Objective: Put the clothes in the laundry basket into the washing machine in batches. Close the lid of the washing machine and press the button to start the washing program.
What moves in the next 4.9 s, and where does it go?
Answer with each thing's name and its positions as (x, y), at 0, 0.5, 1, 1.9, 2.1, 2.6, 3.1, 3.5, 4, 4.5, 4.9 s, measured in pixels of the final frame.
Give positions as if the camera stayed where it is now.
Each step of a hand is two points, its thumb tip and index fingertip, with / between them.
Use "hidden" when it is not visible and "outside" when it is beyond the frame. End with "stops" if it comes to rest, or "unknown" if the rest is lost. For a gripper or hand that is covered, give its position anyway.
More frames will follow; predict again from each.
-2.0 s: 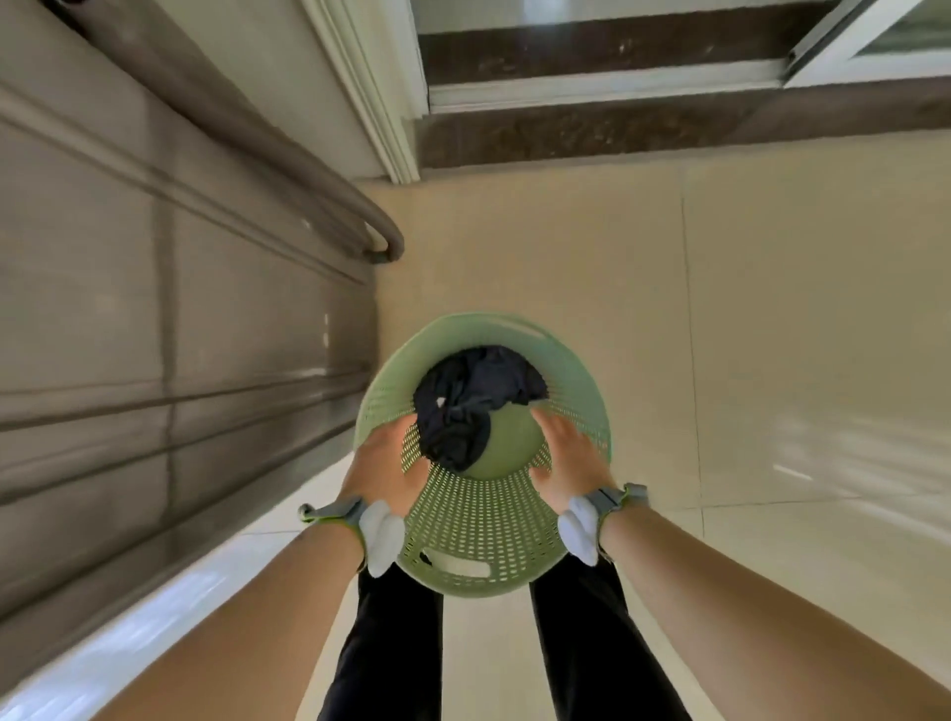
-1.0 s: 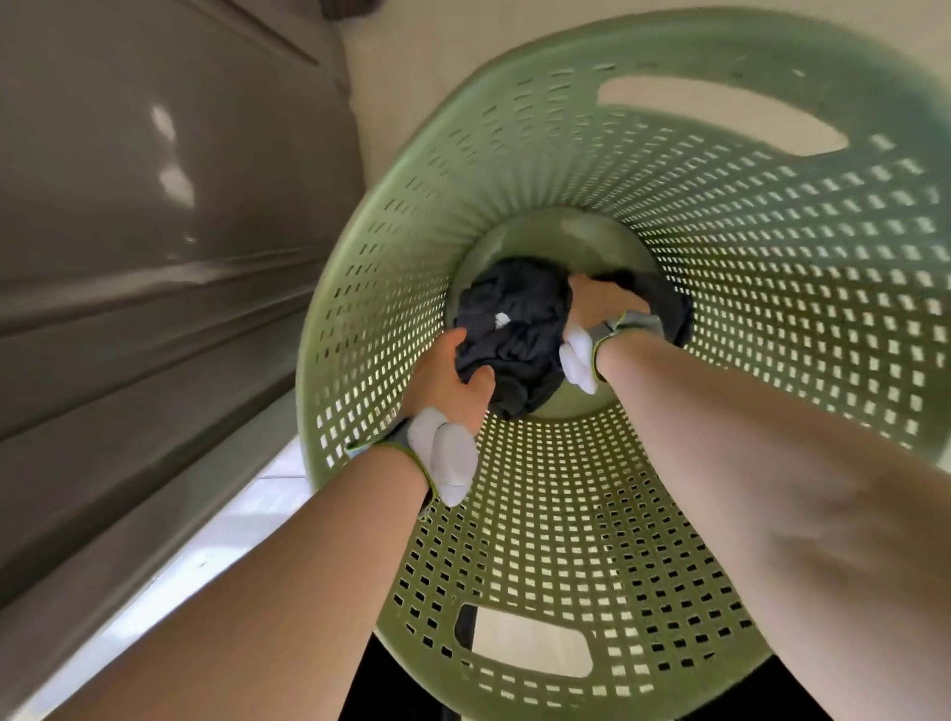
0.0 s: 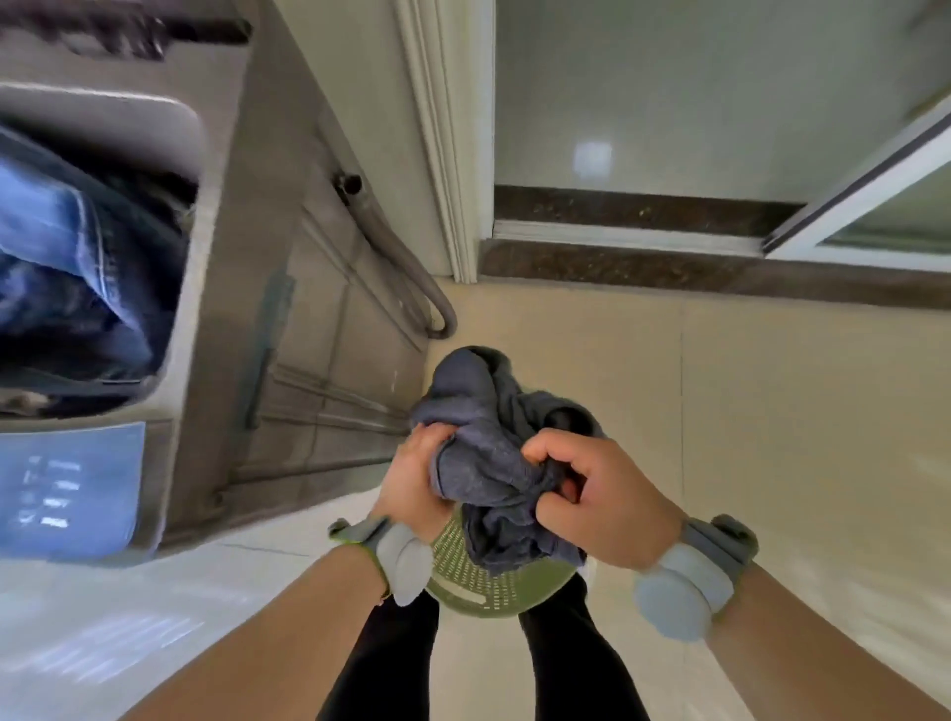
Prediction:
dark gray garment: (495, 453) (114, 392) hidden outside outside outside (102, 278) (169, 292) outside stops
left hand: (456, 493)/(458, 433) (56, 335)/(106, 326) unknown
right hand: (537, 494)/(518, 485) (301, 554)/(298, 273) unknown

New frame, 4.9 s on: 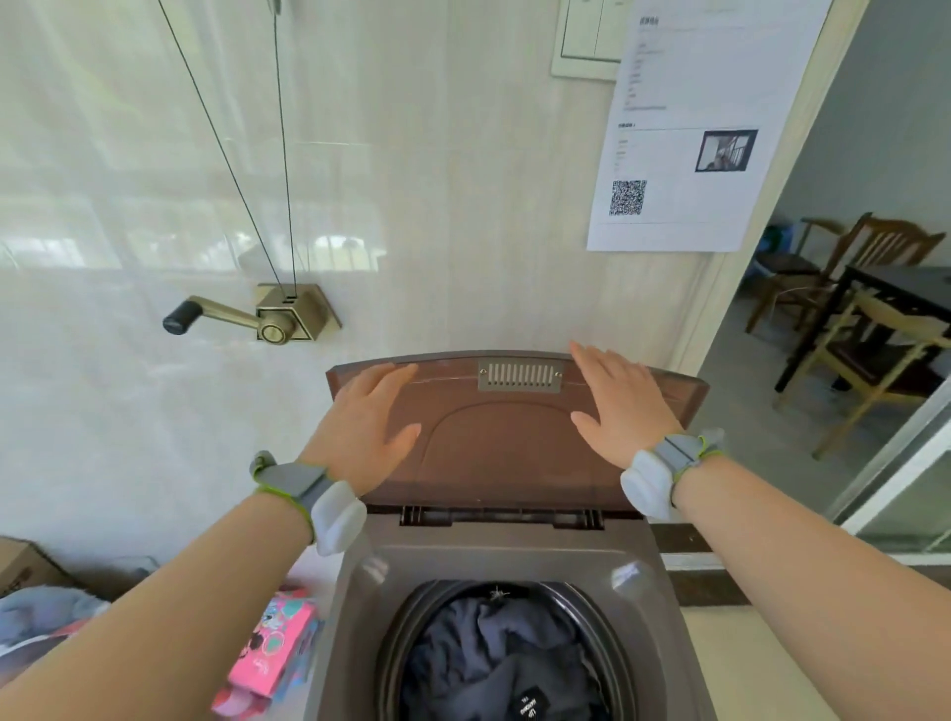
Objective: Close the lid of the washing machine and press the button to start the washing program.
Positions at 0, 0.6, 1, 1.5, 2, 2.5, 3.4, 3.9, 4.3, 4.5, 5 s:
brown washing machine lid: (508, 434) (505, 523) (512, 622) (509, 640) stops
left hand: (415, 424)/(411, 362) (389, 546)/(416, 507) outside/(401, 700) outside outside outside outside outside outside outside outside
right hand: (573, 408)/(573, 339) (548, 549)/(537, 491) outside/(527, 691) outside outside outside outside outside outside outside outside

